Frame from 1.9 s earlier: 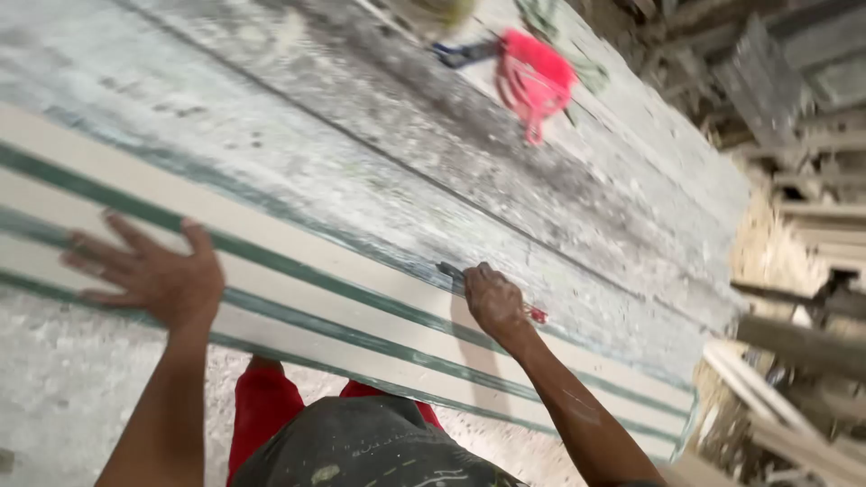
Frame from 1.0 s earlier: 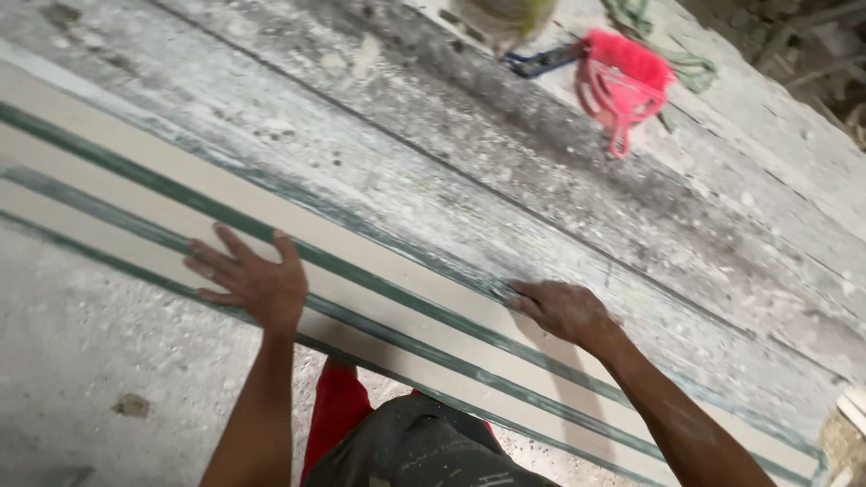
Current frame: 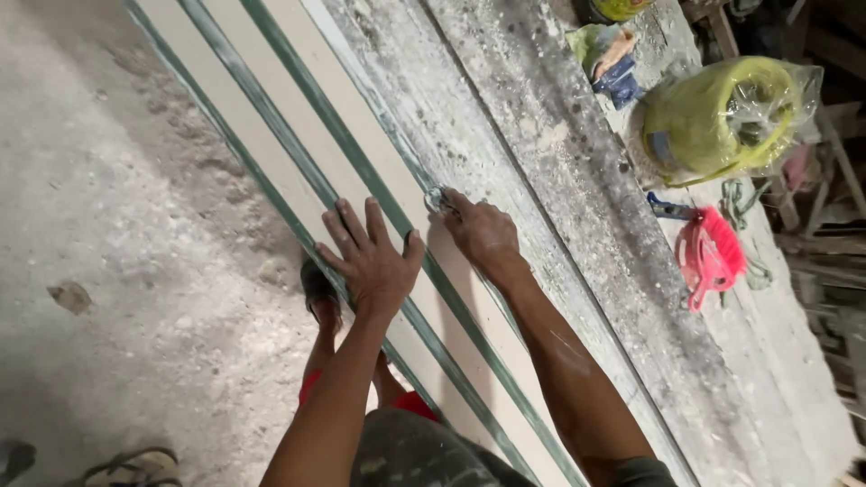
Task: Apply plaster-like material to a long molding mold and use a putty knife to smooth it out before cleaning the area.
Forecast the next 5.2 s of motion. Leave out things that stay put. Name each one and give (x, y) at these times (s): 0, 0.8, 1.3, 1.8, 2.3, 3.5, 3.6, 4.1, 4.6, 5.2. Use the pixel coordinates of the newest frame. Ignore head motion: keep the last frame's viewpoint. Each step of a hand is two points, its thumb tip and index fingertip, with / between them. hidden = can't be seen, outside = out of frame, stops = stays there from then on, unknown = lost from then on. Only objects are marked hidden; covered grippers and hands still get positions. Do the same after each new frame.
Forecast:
small metal putty knife with red handle: (440, 202) (501, 321) (407, 199) (330, 63) outside (293, 21) (317, 79) (291, 42) (284, 25) outside
left hand: (412, 232)/(369, 198) (333, 160)/(291, 129) (308, 129)/(251, 87) (309, 122)/(248, 80) (304, 123)/(243, 82) (317, 125)/(260, 88) (316, 122)/(255, 86) (314, 119)/(255, 80) (232, 36)/outside outside
right hand: (443, 217)/(445, 196) (495, 332)/(507, 311) (393, 213)/(414, 196) (322, 70)/(342, 60) (273, 2)/outside (268, 37)/(298, 30) (303, 93)/(326, 85) (272, 52)/(305, 49) (258, 35)/(296, 34) outside/(279, 2)

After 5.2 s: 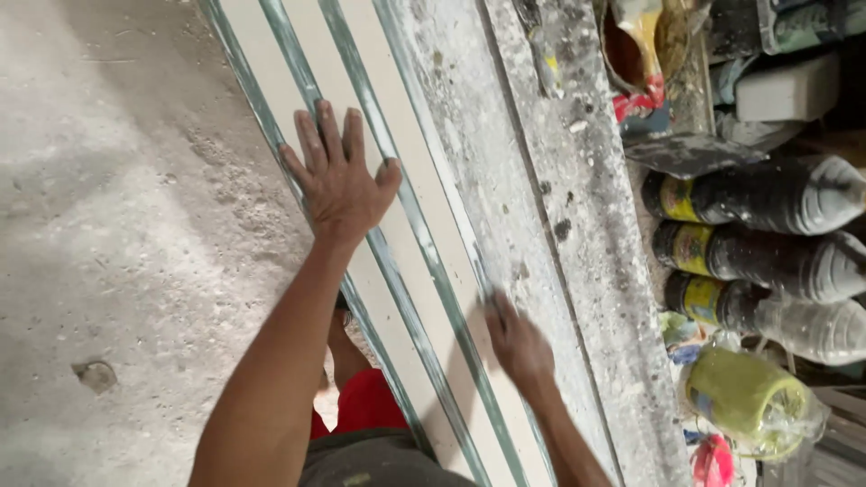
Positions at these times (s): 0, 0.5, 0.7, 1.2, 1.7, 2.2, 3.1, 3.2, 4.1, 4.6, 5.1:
small metal putty knife with red handle: (494, 299) (484, 264) (464, 229) (462, 215) (450, 187) (447, 166) (451, 163) (445, 134) (431, 105) (414, 49) outside
left hand: (389, 161)/(350, 107) (390, 156)/(352, 106) (392, 153)/(352, 104) (393, 151)/(355, 99) (393, 152)/(357, 99) (399, 148)/(363, 95) (404, 150)/(368, 98) (402, 149)/(369, 98) (402, 152)/(370, 101) (405, 156)/(372, 98) (404, 151)/(372, 93)
right hand: (479, 309)/(490, 294) (473, 278)/(483, 265) (447, 239)/(458, 229) (449, 228)/(460, 231) (436, 193)/(451, 193) (436, 173)/(448, 172) (439, 177)/(457, 166) (426, 138)/(445, 135) (418, 112)/(432, 115) (401, 59)/(419, 59) outside

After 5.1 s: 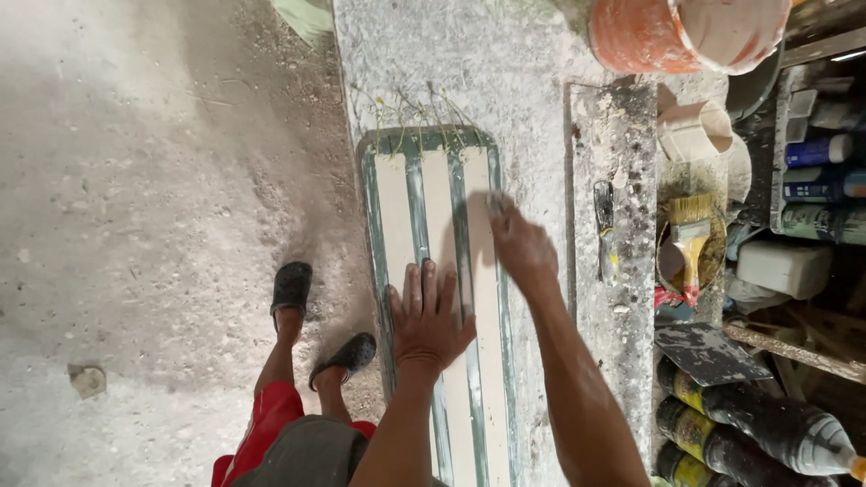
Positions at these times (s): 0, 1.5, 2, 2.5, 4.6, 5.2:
small metal putty knife with red handle: (498, 206) (495, 149) outside outside outside outside
left hand: (469, 315)/(454, 270) (469, 318)/(451, 275) (484, 335)/(460, 287) (483, 353)/(462, 313) unknown
right hand: (495, 213)/(501, 200) (494, 160)/(498, 181) outside outside outside outside

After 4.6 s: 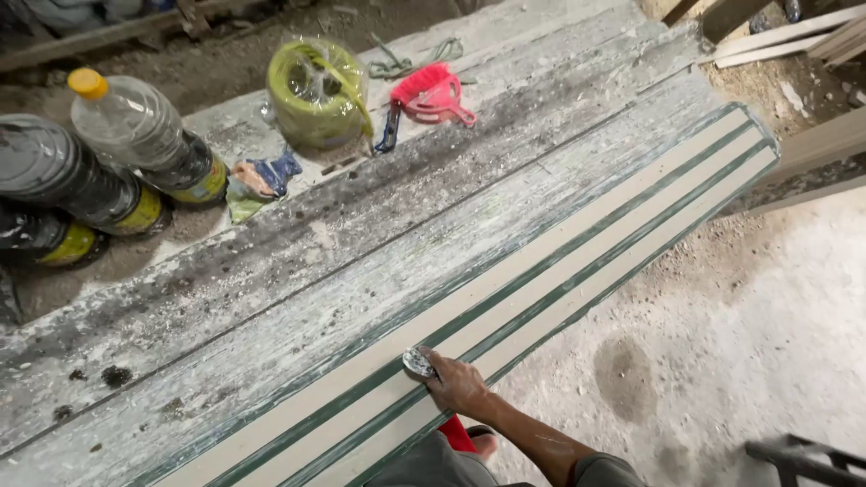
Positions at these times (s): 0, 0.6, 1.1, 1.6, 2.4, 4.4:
small metal putty knife with red handle: (421, 363) (517, 360) (669, 306) (780, 176) (657, 220) hidden
right hand: (429, 380)/(422, 349) (531, 378)/(514, 343) (691, 318)/(667, 301) (788, 183)/(771, 176) (673, 225)/(648, 221) unknown

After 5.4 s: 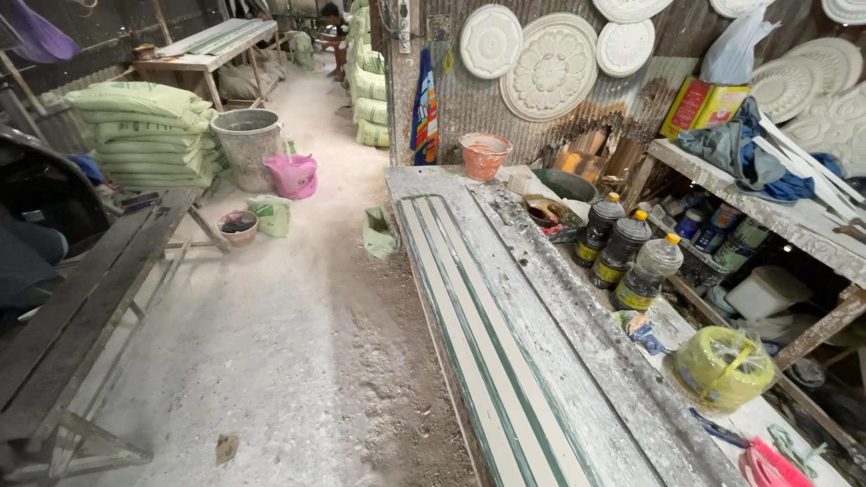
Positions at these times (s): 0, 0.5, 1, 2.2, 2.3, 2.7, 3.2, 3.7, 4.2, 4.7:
small metal putty knife with red handle: hidden hidden outside outside outside outside outside (480, 440) (456, 405) (455, 377)

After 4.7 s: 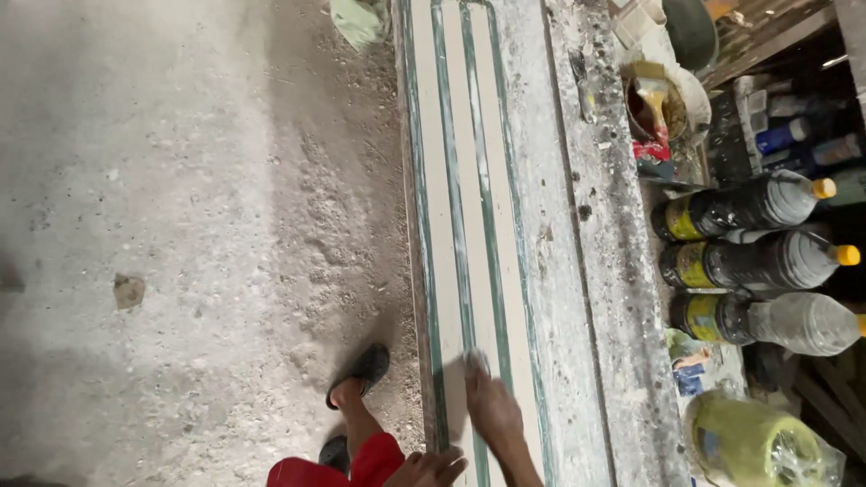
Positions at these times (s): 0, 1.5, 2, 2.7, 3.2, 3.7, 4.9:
small metal putty knife with red handle: (475, 363) (462, 218) (462, 170) (456, 82) (457, 87) (458, 67) (480, 121)
left hand: (448, 480)/(462, 463) (442, 152)/(440, 133) (448, 154)/(438, 113) (446, 156)/(441, 100) (451, 157)/(440, 101) (451, 153)/(440, 101) (459, 108)/(447, 77)
right hand: (467, 367)/(468, 360) (448, 216)/(456, 224) (448, 164)/(456, 170) (449, 78)/(456, 91) (450, 90)/(459, 98) (449, 75)/(455, 83) (475, 125)/(480, 135)

